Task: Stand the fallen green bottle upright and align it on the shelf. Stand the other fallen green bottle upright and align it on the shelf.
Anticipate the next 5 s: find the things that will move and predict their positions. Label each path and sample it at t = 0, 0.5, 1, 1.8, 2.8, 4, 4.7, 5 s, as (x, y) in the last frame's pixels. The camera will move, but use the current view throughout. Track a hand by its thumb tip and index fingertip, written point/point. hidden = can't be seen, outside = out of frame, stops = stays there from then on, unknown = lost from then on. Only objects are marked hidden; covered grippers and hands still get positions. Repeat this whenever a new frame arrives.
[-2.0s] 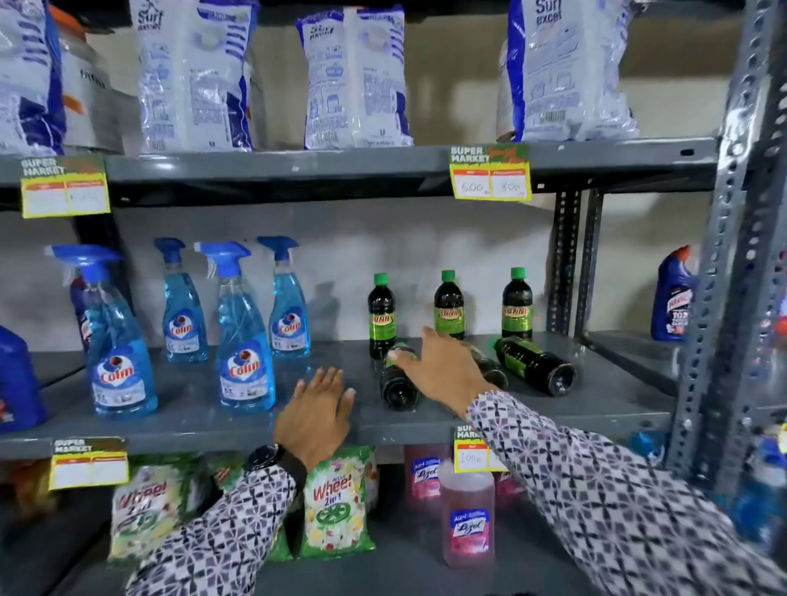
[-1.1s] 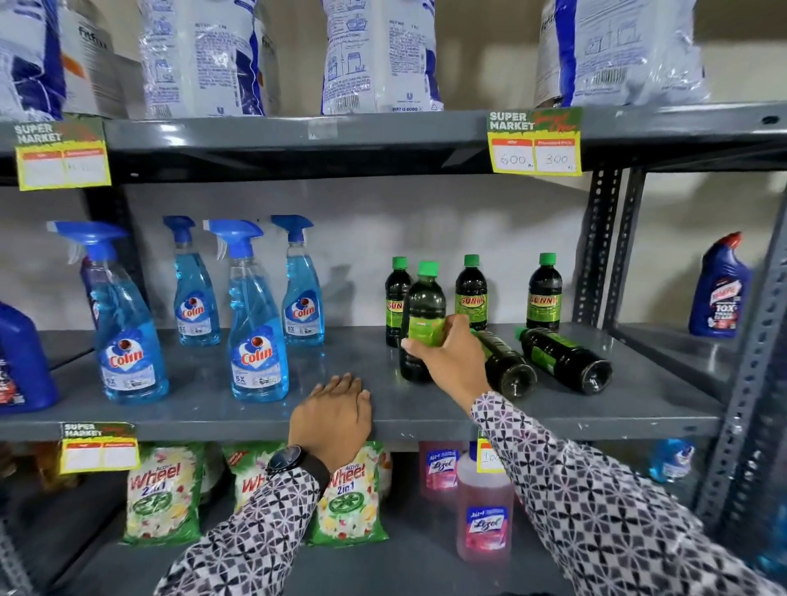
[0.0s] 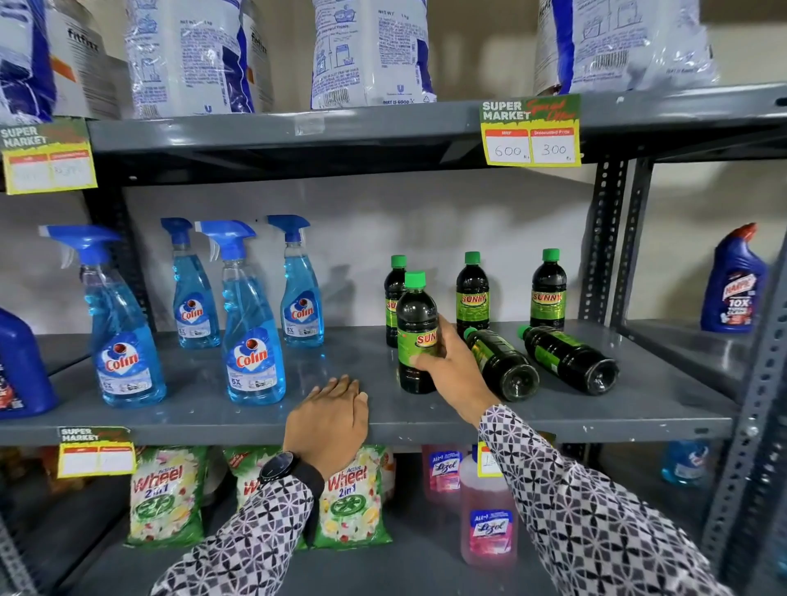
dark Sunny bottle with green cap: (417, 335) (414, 335) (411, 346) stops
dark Sunny bottle with green cap: (498, 361) (498, 361) (498, 361) (497, 362) (487, 334) (490, 334) (504, 350) (505, 349)
left hand: (359, 396)/(354, 382) (359, 396)/(354, 383) (360, 395)/(355, 383) (375, 390)/(365, 374) stops
right hand: (408, 363)/(419, 319) (400, 365)/(420, 321) (411, 382)/(410, 345) (483, 342)/(503, 340) (468, 348)/(497, 316) (473, 365)/(497, 331) (508, 354)/(529, 328) (540, 345)/(575, 340)

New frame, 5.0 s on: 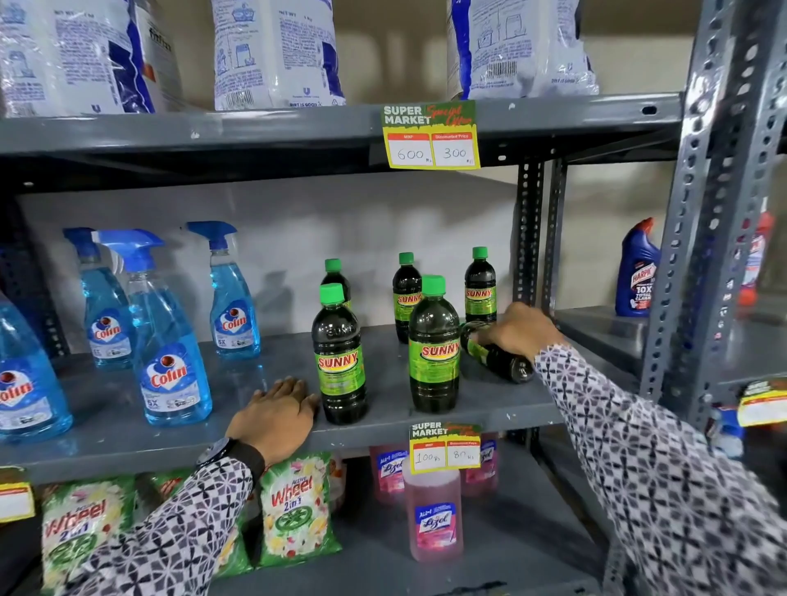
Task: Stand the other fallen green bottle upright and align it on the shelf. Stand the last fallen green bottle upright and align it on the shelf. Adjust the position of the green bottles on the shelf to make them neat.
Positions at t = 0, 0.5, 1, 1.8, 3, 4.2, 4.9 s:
dark Sunny bottle with green cap: (498, 354) (491, 299) (491, 323) (495, 322) (516, 335) stops
left hand: (311, 396)/(303, 378) (311, 394)/(303, 378) (310, 395)/(306, 378) (311, 395)/(309, 387) (306, 399)/(307, 389) (326, 392)/(322, 349) (320, 396)/(309, 350)
right hand: (468, 340)/(501, 333) (477, 313)/(493, 303) (476, 342)/(503, 309) (464, 348)/(495, 320) (487, 367)/(518, 334) (346, 404)/(357, 351) (333, 406)/(347, 347)

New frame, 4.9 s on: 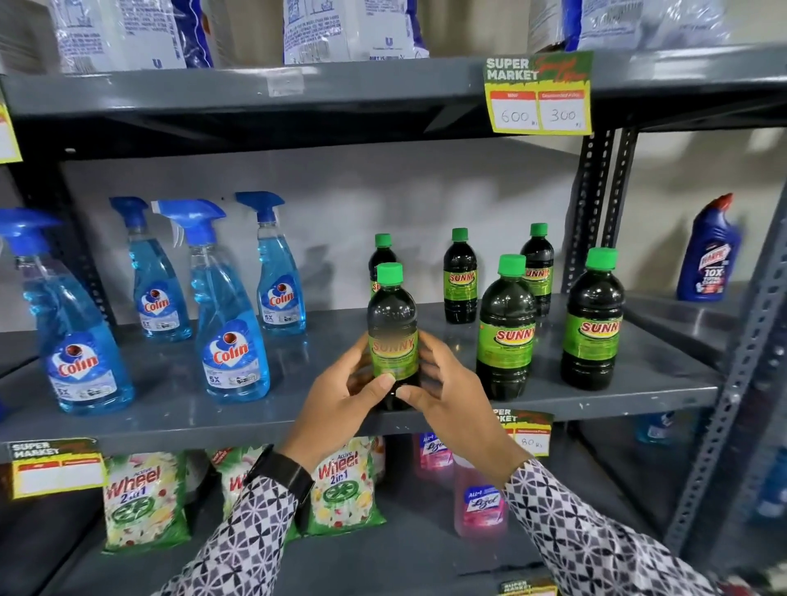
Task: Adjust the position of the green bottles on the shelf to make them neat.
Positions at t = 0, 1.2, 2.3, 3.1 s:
dark Sunny bottle with green cap: (507, 329) (518, 330) (527, 331) (527, 331)
dark Sunny bottle with green cap: (592, 322) (592, 322) (620, 319) (631, 322)
left hand: (391, 380)/(375, 331) (521, 369)/(499, 315) (624, 350)/(594, 316) (638, 359)/(602, 316)
right hand: (402, 390)/(415, 329) (527, 377)/(537, 323) (630, 365)/(640, 314) (640, 365)/(648, 309)

